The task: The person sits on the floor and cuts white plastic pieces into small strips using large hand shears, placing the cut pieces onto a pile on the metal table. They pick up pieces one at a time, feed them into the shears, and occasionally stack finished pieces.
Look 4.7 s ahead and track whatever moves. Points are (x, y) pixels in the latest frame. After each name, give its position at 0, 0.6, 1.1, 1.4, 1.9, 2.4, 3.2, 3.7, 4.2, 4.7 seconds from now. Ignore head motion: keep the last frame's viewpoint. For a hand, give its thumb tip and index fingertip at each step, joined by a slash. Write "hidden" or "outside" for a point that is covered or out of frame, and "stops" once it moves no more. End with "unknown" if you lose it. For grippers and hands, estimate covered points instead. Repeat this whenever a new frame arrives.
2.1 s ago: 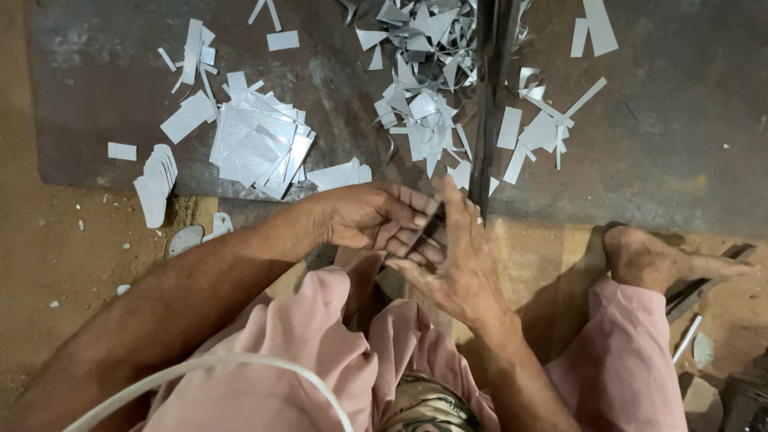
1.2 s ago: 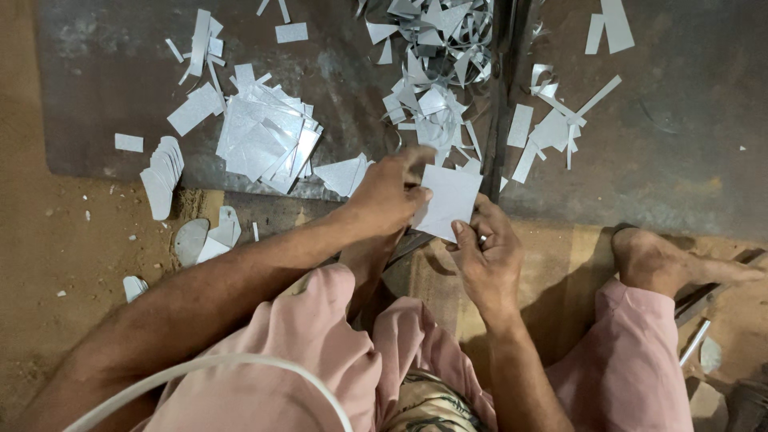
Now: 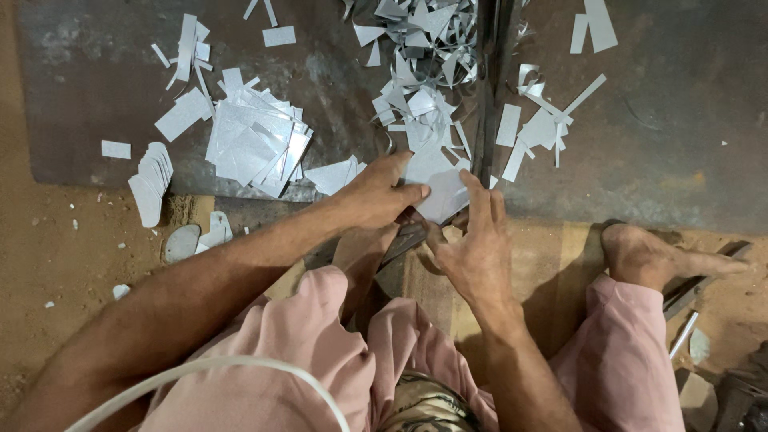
large iron hand shears: (488, 82) (488, 82) (493, 93) (494, 98) (496, 95) (494, 100) (497, 100) (498, 95) (494, 113) (494, 107)
small stack of white sheets: (437, 185) (444, 159) outside outside outside (454, 3) outside outside (471, 31) (471, 25)
left hand: (427, 189)/(422, 172) (438, 163)/(438, 146) outside outside (455, 6)/(448, 0) (456, 18)/(446, 4) outside outside (475, 47)/(474, 20) (478, 39)/(480, 16)
right hand: (427, 224)/(463, 172) (441, 218)/(504, 161) (460, 270)/(473, 289) (472, 289)/(484, 321) (475, 294)/(476, 321) (472, 285)/(475, 315) (465, 265)/(479, 245) (460, 251)/(466, 245) (476, 291)/(476, 283) (464, 266)/(478, 241)

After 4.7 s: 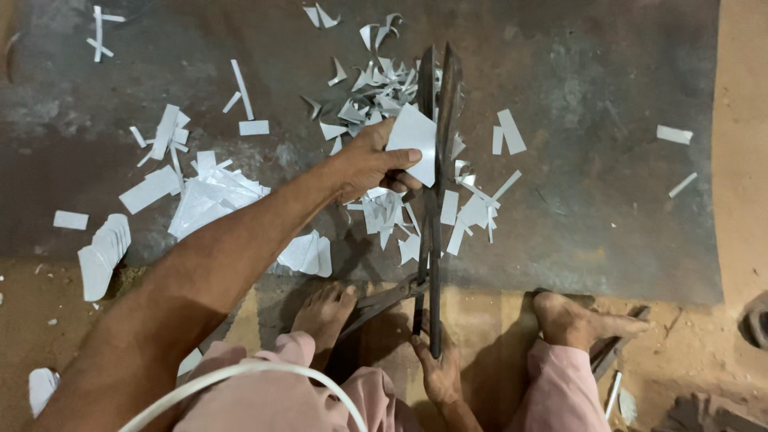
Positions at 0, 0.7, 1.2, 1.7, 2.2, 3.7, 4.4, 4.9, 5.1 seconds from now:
large iron hand shears: (434, 198) (434, 206) (433, 196) (433, 199) (436, 206) (434, 195) (429, 184) (429, 175) (428, 188)
small stack of white sheets: (413, 143) (412, 159) (412, 141) (412, 129) (409, 146) (419, 131) (381, 187) (296, 255) (296, 255)
left hand: (418, 154)/(420, 136) (415, 168)/(413, 144) (408, 156)/(411, 144) (406, 133)/(407, 134) (407, 144)/(410, 151) (427, 137)/(422, 139) (381, 193)/(381, 187) (298, 241)/(293, 217) (329, 269)/(321, 268)
right hand: (415, 337)/(428, 313) (424, 355)/(433, 330) (418, 350)/(427, 322) (418, 344)/(425, 325) (431, 375)/(430, 373) (419, 332)/(424, 333) (413, 322)/(412, 332) stops

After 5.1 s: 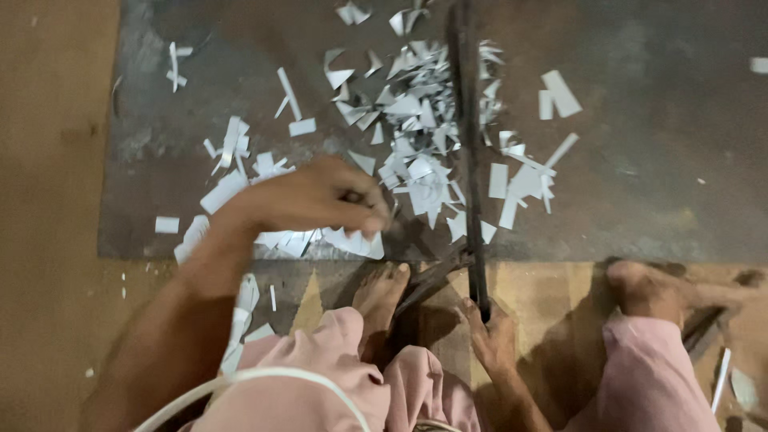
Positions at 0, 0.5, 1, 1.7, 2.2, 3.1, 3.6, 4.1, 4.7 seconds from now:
large iron hand shears: (470, 156) (464, 167) (465, 167) (460, 173) (461, 176) stops
left hand: (373, 233)/(366, 235) outside outside outside outside outside outside outside outside
right hand: (470, 303)/(475, 315) (480, 312)/(497, 295) (475, 322)/(477, 312) (462, 319)/(466, 313) (455, 323)/(459, 313) (439, 328)/(448, 317) (426, 326)/(430, 315) (419, 330)/(424, 318) (420, 332)/(424, 323)

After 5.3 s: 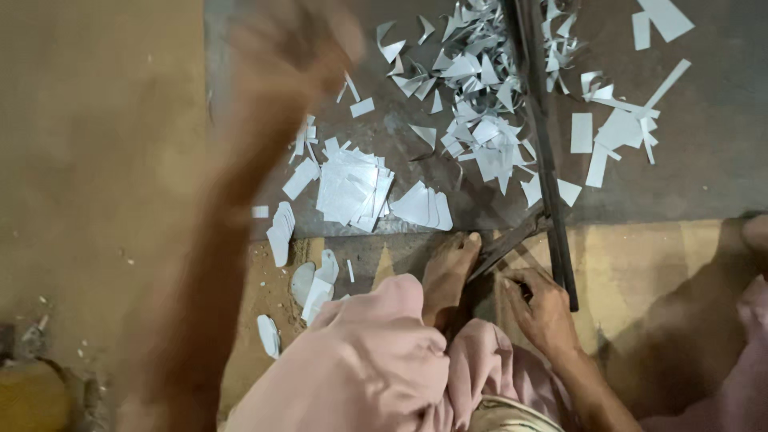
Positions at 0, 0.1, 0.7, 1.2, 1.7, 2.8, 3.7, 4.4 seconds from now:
small stack of white sheets: hidden hidden (359, 203) (363, 207) (433, 209) (457, 219) (462, 231) (502, 200)
left hand: (438, 351)/(420, 337) (393, 160)/(373, 143) (364, 219)/(333, 198) (353, 204)/(349, 197) (421, 190)/(421, 179) (441, 202)/(442, 180) (467, 221)/(476, 217) (484, 200)/(482, 198)
right hand: (507, 284)/(508, 274) (508, 286)/(509, 274) (511, 282)/(513, 276) (512, 279)/(512, 275) (471, 217)/(467, 213) (468, 232)/(473, 221) (452, 272)/(478, 236) (513, 222)/(516, 218)

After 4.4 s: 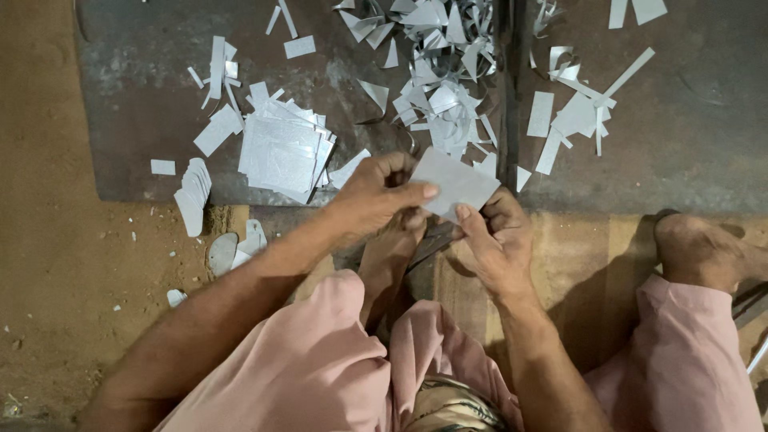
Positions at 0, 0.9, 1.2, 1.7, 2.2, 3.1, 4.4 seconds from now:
large iron hand shears: (509, 96) (509, 96) (511, 73) (520, 86) (523, 83) (525, 93) (520, 107)
small stack of white sheets: (454, 186) (448, 171) outside outside outside outside (488, 34)
left hand: (435, 186)/(432, 179) (448, 175)/(446, 150) (433, 0)/outside outside outside outside (496, 38)/(499, 20)
right hand: (462, 212)/(465, 206) (453, 219)/(501, 156) (495, 244)/(513, 246) (503, 294)/(515, 330) (507, 300)/(513, 329) (505, 271)/(519, 254) (509, 285)/(511, 274)

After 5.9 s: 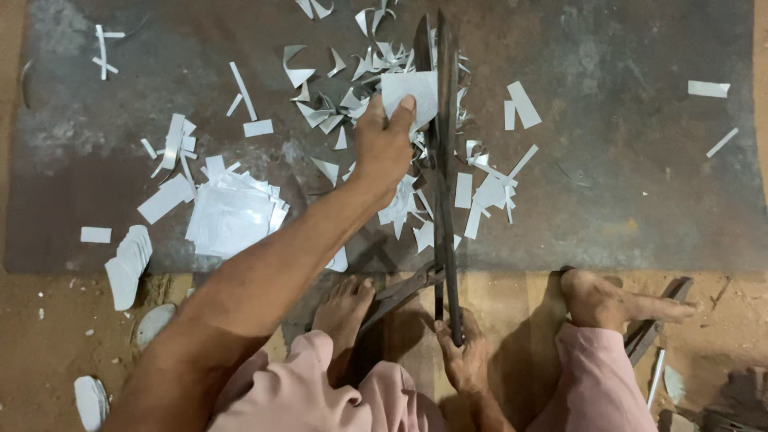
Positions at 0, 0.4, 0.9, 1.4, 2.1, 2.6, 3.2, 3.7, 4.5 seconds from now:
small stack of white sheets: (410, 98) (410, 129) (416, 110) (420, 103) (425, 150) (390, 167) (314, 265) stops
small stack of white sheets: hidden hidden hidden hidden hidden hidden (243, 211) (247, 243) (235, 249)
left hand: (410, 100)/(413, 101) (410, 135)/(415, 135) (419, 115)/(421, 114) (429, 109)/(426, 102) (430, 157)/(431, 161) (387, 178)/(390, 169) (255, 227)/(209, 204) (250, 250)/(241, 249) (232, 254)/(223, 242)
right hand: (438, 321)/(447, 312) (452, 359)/(452, 354) (443, 342)/(451, 329) (435, 329)/(441, 307) (445, 360)/(450, 373) (430, 313)/(433, 333) (433, 307)/(438, 333) stops

